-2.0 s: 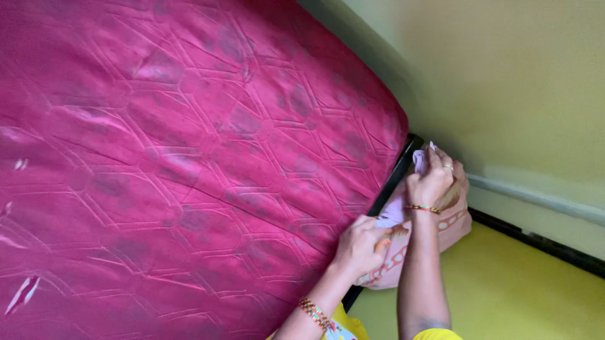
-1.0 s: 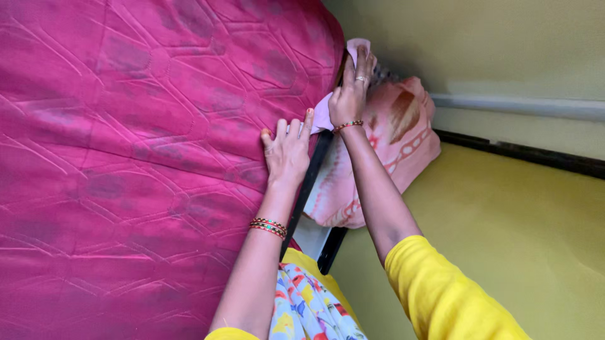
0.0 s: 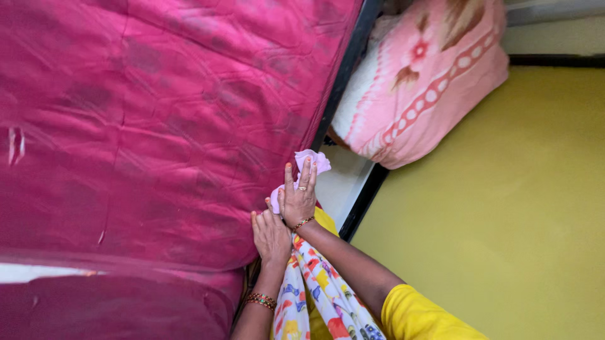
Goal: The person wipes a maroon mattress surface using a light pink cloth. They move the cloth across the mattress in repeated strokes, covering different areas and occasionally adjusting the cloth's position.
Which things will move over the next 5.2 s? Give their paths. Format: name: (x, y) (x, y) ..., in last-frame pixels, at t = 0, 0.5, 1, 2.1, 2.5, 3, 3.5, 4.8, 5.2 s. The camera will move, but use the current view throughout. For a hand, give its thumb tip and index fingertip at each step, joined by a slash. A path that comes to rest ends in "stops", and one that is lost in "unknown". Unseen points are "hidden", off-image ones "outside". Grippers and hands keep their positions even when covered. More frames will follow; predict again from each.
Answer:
light pink cloth: (301, 173) (270, 243) (302, 150) outside outside (331, 26) (301, 110) (254, 286) (204, 197)
left hand: (283, 220)/(266, 197) (262, 276)/(249, 255) (296, 176)/(282, 149) (369, 9)/outside outside (353, 197)/(352, 159) (303, 307)/(300, 298) (251, 301)/(248, 291) (202, 209)/(196, 189)
right hand: (282, 186)/(290, 162) (263, 267)/(258, 253) (297, 155)/(310, 130) outside outside (349, 9)/outside (311, 118)/(310, 107) (263, 296)/(252, 290) (214, 195)/(205, 174)

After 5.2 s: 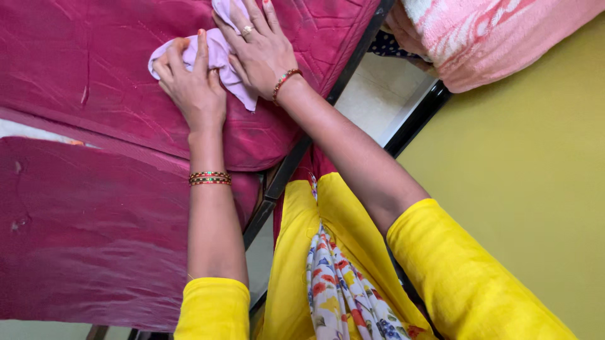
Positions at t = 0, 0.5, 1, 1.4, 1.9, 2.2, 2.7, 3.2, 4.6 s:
light pink cloth: (216, 52) (262, 202) (122, 46) (255, 198) (119, 16) (211, 115) (207, 135) outside (38, 38)
left hand: (213, 73)/(204, 36) (240, 202)/(247, 184) (109, 73)/(93, 34) (247, 196)/(253, 189) (135, 41)/outside (203, 130)/(197, 105) (200, 144)/(196, 128) outside outside
right hand: (229, 52)/(219, 11) (281, 207)/(269, 196) (164, 44)/(132, 21) (281, 215)/(271, 202) (177, 47)/(148, 6) (237, 131)/(213, 111) (239, 136)/(240, 120) outside (46, 95)/(23, 120)

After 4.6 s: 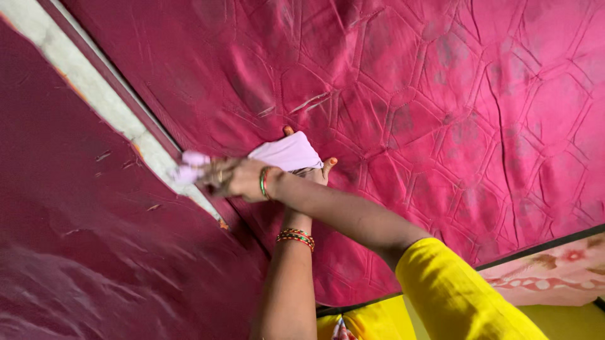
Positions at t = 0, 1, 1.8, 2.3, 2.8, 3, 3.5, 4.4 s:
light pink cloth: (265, 157) (265, 88) outside (549, 16) outside (523, 87) outside (521, 120)
left hand: (335, 158)/(305, 135) (327, 157)/(291, 134) (522, 153)/(549, 95) (515, 152)/(522, 92) (520, 149)/(534, 86) (519, 146)/(507, 92) (522, 151)/(533, 85) (506, 144)/(509, 92)
right hand: (236, 189)/(211, 200) (272, 104)/(253, 86) outside (546, 41)/(546, 9) outside (501, 121)/(506, 87) outside (500, 162)/(512, 140)

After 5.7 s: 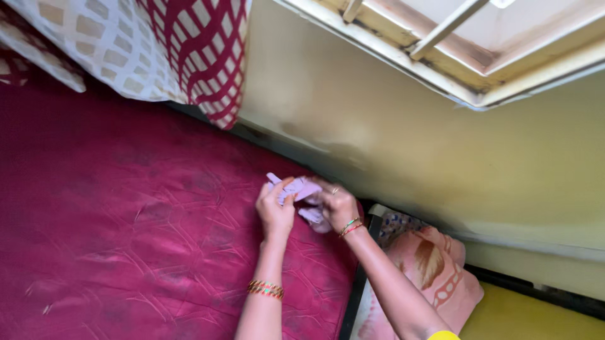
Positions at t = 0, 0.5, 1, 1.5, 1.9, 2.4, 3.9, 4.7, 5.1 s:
light pink cloth: (301, 195) (211, 208) (268, 151) (74, 264) (86, 195) (315, 162) (250, 135) (271, 229) (352, 209)
left hand: (293, 196)/(290, 177) (178, 213)/(132, 225) (267, 157)/(276, 132) (42, 270)/outside (85, 179)/(45, 181) (317, 174)/(317, 164) (263, 257)/(194, 245) stops
right hand: (322, 202)/(310, 193) (246, 216)/(235, 196) (257, 203)/(259, 181) (158, 256)/(131, 244) (185, 205)/(181, 199) (325, 174)/(327, 166) (259, 149)/(255, 144) (286, 244)/(289, 244) (353, 239)/(353, 229)

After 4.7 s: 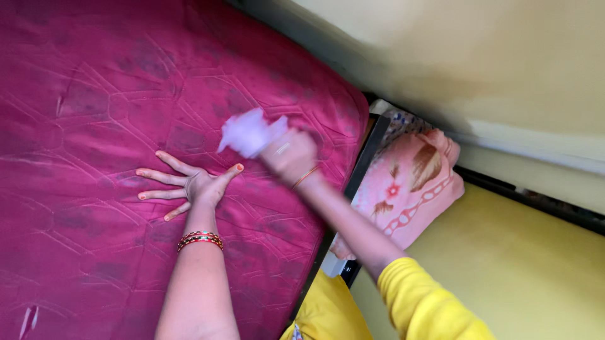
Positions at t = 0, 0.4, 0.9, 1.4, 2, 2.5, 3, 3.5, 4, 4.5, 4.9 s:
light pink cloth: (252, 133) (354, 112) (341, 151) (363, 164) (360, 173) (349, 114) (278, 224) (264, 205) (322, 137) (207, 151) (255, 15)
left hand: (241, 168)/(154, 155) (243, 166)/(154, 154) (245, 167)/(180, 170) (239, 168)/(189, 177) (233, 170)/(185, 181) (237, 170)/(154, 157) (238, 170)/(152, 155) (240, 168)/(153, 154) (241, 168)/(154, 154) (221, 152)/(149, 149) (243, 167)/(152, 153)
right hand: (271, 153)/(274, 152) (352, 149)/(354, 137) (353, 155)/(355, 141) (342, 194)/(348, 182) (341, 195)/(346, 189) (348, 143)/(348, 133) (296, 232)/(283, 224) (280, 244)/(277, 240) (344, 147)/(344, 141) (215, 181)/(200, 174) (261, 57)/(245, 29)

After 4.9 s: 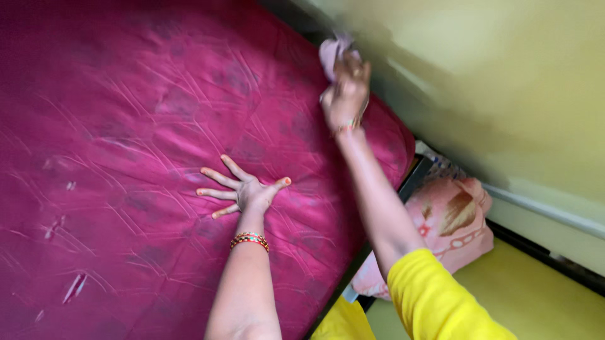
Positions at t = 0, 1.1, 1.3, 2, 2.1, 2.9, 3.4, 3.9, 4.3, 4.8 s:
light pink cloth: (336, 55) (230, 135) (251, 104) (35, 148) (146, 20) outside (419, 110) (268, 51) (305, 94) (287, 81)
left hand: (291, 181)/(217, 154) (271, 137)/(234, 134) (273, 109)/(251, 87) (77, 127)/(71, 129) (202, 36)/(186, 11) outside (409, 97)/(413, 91) (287, 100)/(271, 66) (303, 155)/(273, 98) (302, 152)/(248, 118)
right hand: (331, 89)/(325, 65) (314, 124)/(327, 91) (316, 125)/(329, 93) (320, 124)/(333, 92) (319, 126)/(332, 93) (318, 128)/(330, 95) (315, 125)/(330, 97) (313, 128)/(326, 95) (314, 126)/(329, 100) (261, 134)/(259, 104)

